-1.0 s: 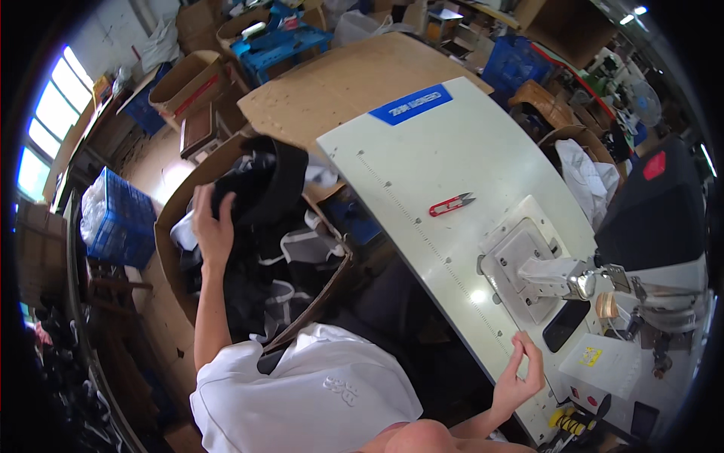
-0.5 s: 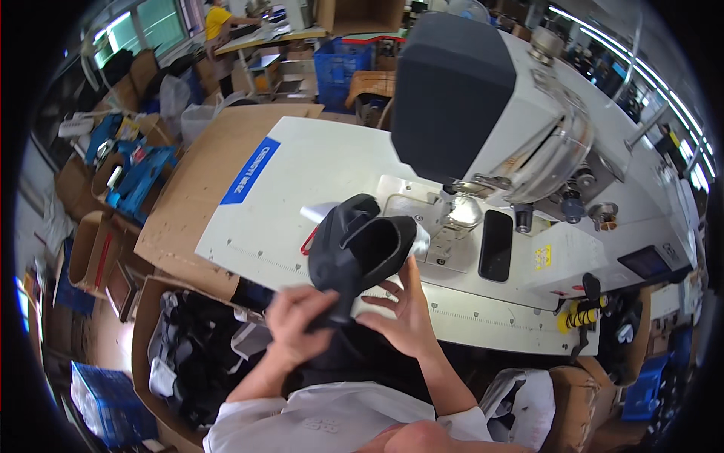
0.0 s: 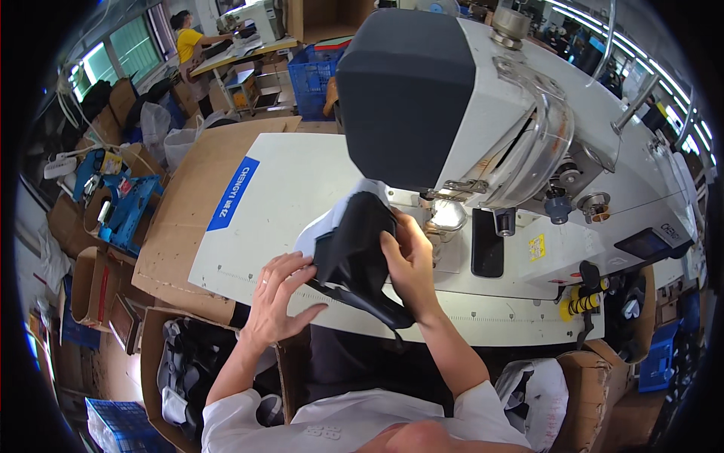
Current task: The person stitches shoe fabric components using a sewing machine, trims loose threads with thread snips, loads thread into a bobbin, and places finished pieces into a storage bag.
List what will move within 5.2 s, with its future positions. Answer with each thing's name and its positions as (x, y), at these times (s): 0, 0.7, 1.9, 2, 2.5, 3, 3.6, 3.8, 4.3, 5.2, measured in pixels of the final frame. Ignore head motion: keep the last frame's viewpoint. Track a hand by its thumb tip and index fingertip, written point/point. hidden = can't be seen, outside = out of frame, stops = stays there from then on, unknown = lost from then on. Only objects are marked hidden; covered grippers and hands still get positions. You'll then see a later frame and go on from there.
black fabric shoe upper: (354, 251) (375, 210) (419, 261) (420, 266) (402, 267) (383, 255) (396, 262) (408, 264) (407, 262) (424, 243)
left hand: (314, 297)/(314, 267) (345, 179)/(353, 168) (396, 248)/(410, 242) (397, 263)/(411, 243) (401, 237)/(412, 227) (395, 240)/(403, 226) (399, 245)/(407, 227) (400, 245)/(412, 229) (396, 241)/(408, 228) (413, 238)/(417, 217)
right hand: (386, 234)/(390, 208) (473, 206)/(471, 206) (464, 243)/(478, 227) (463, 243)/(467, 232) (468, 237)/(465, 225) (459, 261)/(462, 255) (444, 269)/(449, 255) (443, 260)/(445, 244) (433, 252)/(445, 249) (428, 233)/(448, 210)

